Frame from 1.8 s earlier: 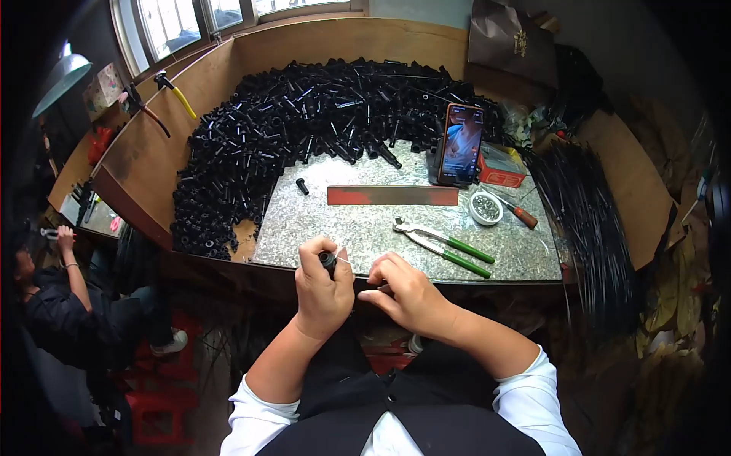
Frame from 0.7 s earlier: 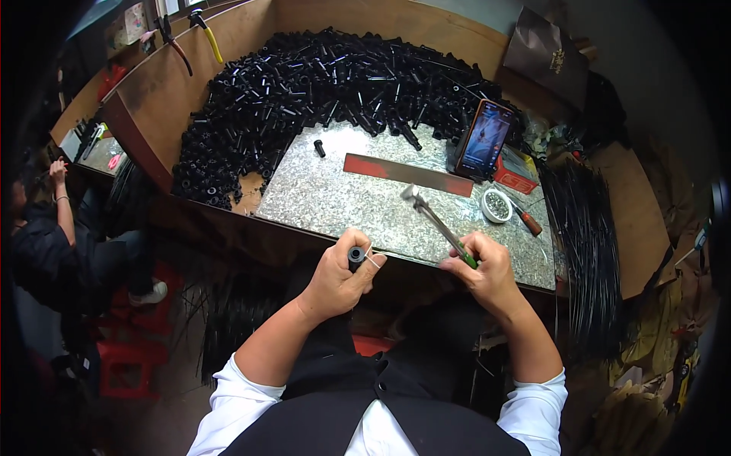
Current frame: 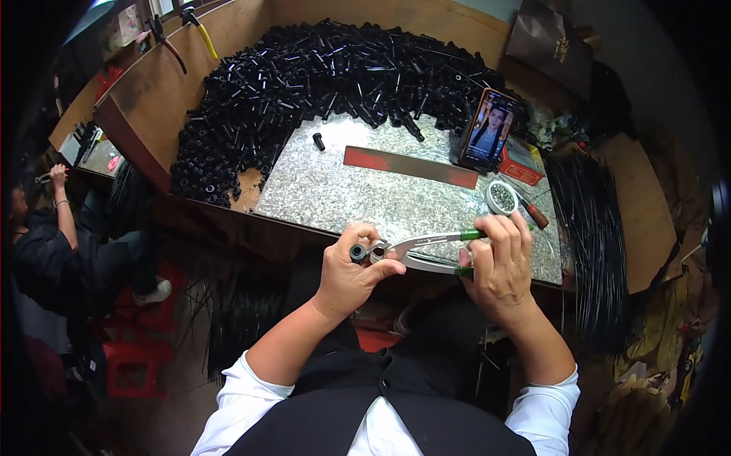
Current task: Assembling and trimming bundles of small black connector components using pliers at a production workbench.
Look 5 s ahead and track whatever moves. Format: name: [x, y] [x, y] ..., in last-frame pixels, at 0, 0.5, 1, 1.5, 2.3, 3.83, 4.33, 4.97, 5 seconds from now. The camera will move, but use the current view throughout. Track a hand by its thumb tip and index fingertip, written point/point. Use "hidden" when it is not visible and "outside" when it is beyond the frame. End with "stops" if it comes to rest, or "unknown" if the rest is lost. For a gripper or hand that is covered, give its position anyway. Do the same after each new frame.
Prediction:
green-handled pliers: [440, 251] [416, 311] [408, 319] [413, 316] [416, 300] [497, 183] [481, 179] [399, 276] [394, 282]
rib bundle with black plastic connector: [359, 253] [357, 279] [349, 278] [351, 272] [364, 277] [354, 271] [356, 277] stops
left hand: [405, 268]/[377, 239] [392, 322]/[385, 274] [374, 327]/[380, 276] [378, 322]/[381, 276] [395, 321]/[388, 269] [398, 296]/[375, 248] [399, 304]/[378, 251] [405, 298]/[383, 250] [403, 295]/[382, 249]
right hand: [466, 249]/[475, 241] [429, 347]/[434, 332] [433, 329]/[423, 337] [437, 332]/[432, 338] [448, 321]/[424, 293] [513, 202]/[517, 197] [504, 196]/[504, 194] [402, 267]/[404, 257] [390, 278]/[393, 267]

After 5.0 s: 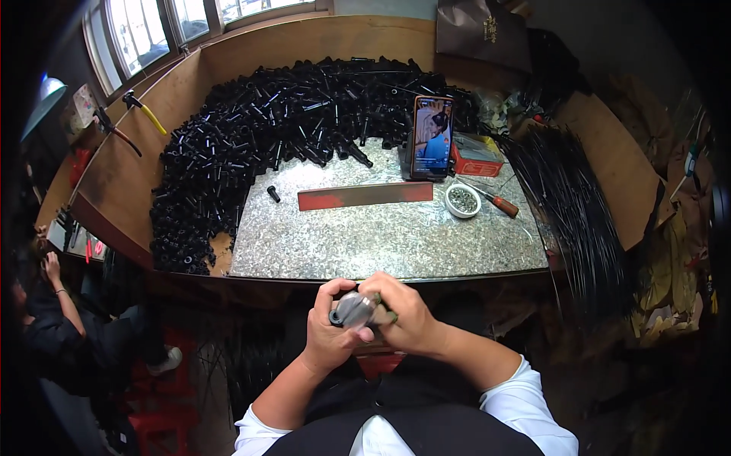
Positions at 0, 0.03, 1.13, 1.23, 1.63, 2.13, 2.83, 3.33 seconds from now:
green-handled pliers: [363, 310] [359, 317] [353, 332] [355, 335] [346, 344] [343, 267] [395, 312] [400, 306]
rib bundle with black plastic connector: [335, 318] [333, 318] [328, 320] [327, 320] [325, 321] [306, 318] [314, 309] [319, 310]
left hand: [379, 327]/[350, 286] [377, 324]/[348, 285] [365, 322]/[340, 285] [364, 323]/[339, 286] [359, 330]/[335, 282] [337, 348]/[318, 280] [362, 324]/[328, 283] [366, 322]/[329, 283]
right hand: [368, 300]/[367, 290] [359, 312]/[358, 302] [340, 334]/[342, 313] [341, 327]/[342, 316] [343, 330]/[343, 317] [334, 329]/[346, 305] [403, 321]/[378, 292] [407, 312]/[383, 284]

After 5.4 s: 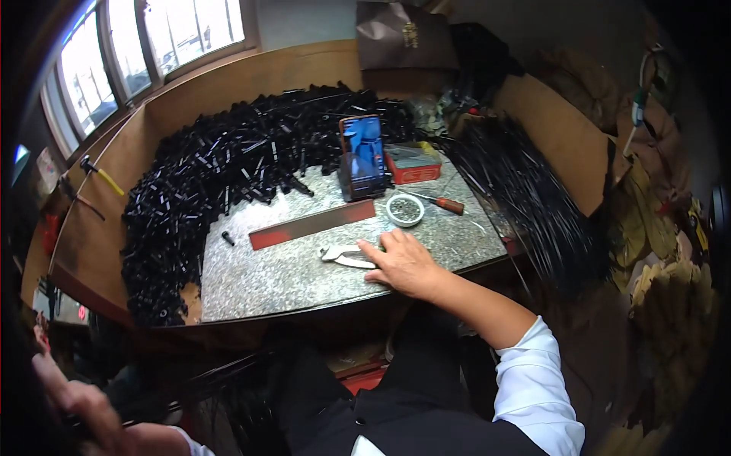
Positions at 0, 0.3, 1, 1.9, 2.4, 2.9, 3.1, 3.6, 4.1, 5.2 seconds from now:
bundle of thin black umbrella ribs: hidden hidden hidden [552, 155] [559, 142] [540, 105] [514, 103] [378, 176] [300, 241] [240, 236]
right hand: [370, 275]/[363, 242] [460, 212]/[465, 189] [519, 197]/[534, 190] [555, 151]/[559, 155] [565, 153]/[567, 148] [543, 109]/[553, 109] [517, 106]/[527, 103] [391, 179]/[403, 192] [328, 273]/[349, 244] [323, 275]/[302, 235]

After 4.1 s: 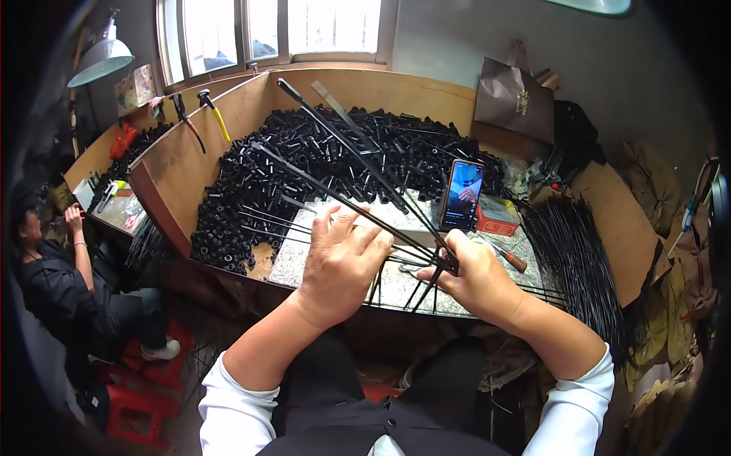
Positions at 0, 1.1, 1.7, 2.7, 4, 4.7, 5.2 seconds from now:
bundle of thin black umbrella ribs: [411, 242] [360, 218] [399, 191] [385, 274] [386, 261] stops
left hand: [383, 250]/[387, 234] [360, 224]/[353, 192] [396, 150]/[398, 142] [390, 325]/[403, 289] [393, 323]/[396, 274] stops
right hand: [424, 275]/[449, 258] [417, 276]/[414, 237] [439, 286]/[428, 288] [391, 340]/[391, 329] [507, 214]/[508, 212] [511, 213]/[514, 211] [521, 194]/[523, 196]

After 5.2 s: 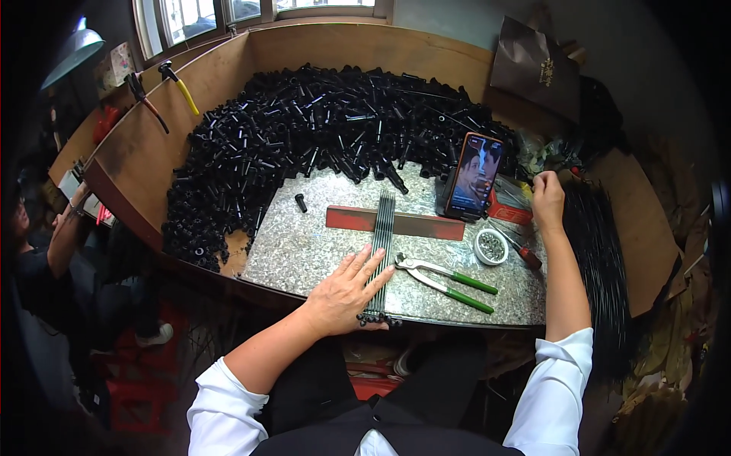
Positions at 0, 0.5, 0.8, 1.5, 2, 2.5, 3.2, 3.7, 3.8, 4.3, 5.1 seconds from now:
right hand: [538, 177]/[539, 179] [425, 214]/[416, 204] [424, 213]/[421, 210] [424, 208]/[417, 201] [412, 208]/[410, 205] [460, 174]/[458, 165] [520, 201]/[522, 198] [442, 210]/[429, 197] [429, 210]/[415, 197] [419, 208]/[417, 205] [417, 208]/[412, 201]

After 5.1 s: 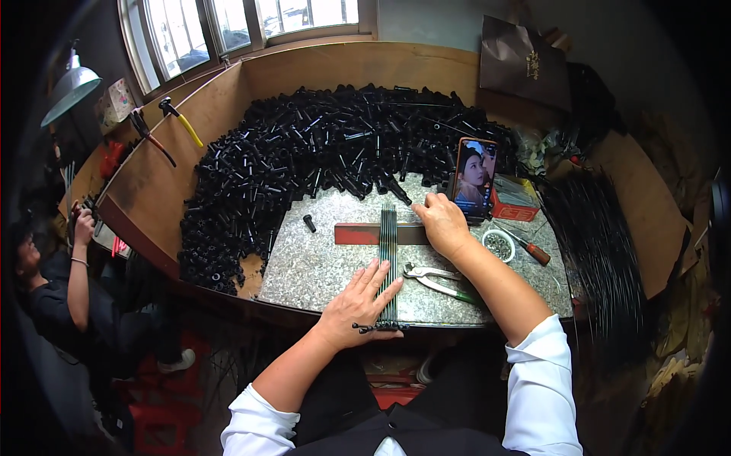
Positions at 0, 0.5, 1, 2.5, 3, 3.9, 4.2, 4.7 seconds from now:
right hand: [424, 217]/[419, 211] [423, 215]/[416, 207] [420, 215]/[416, 210] [419, 213]/[409, 204] [416, 213]/[405, 202] [414, 214]/[398, 201] [431, 210]/[407, 192] [531, 189]/[529, 181]

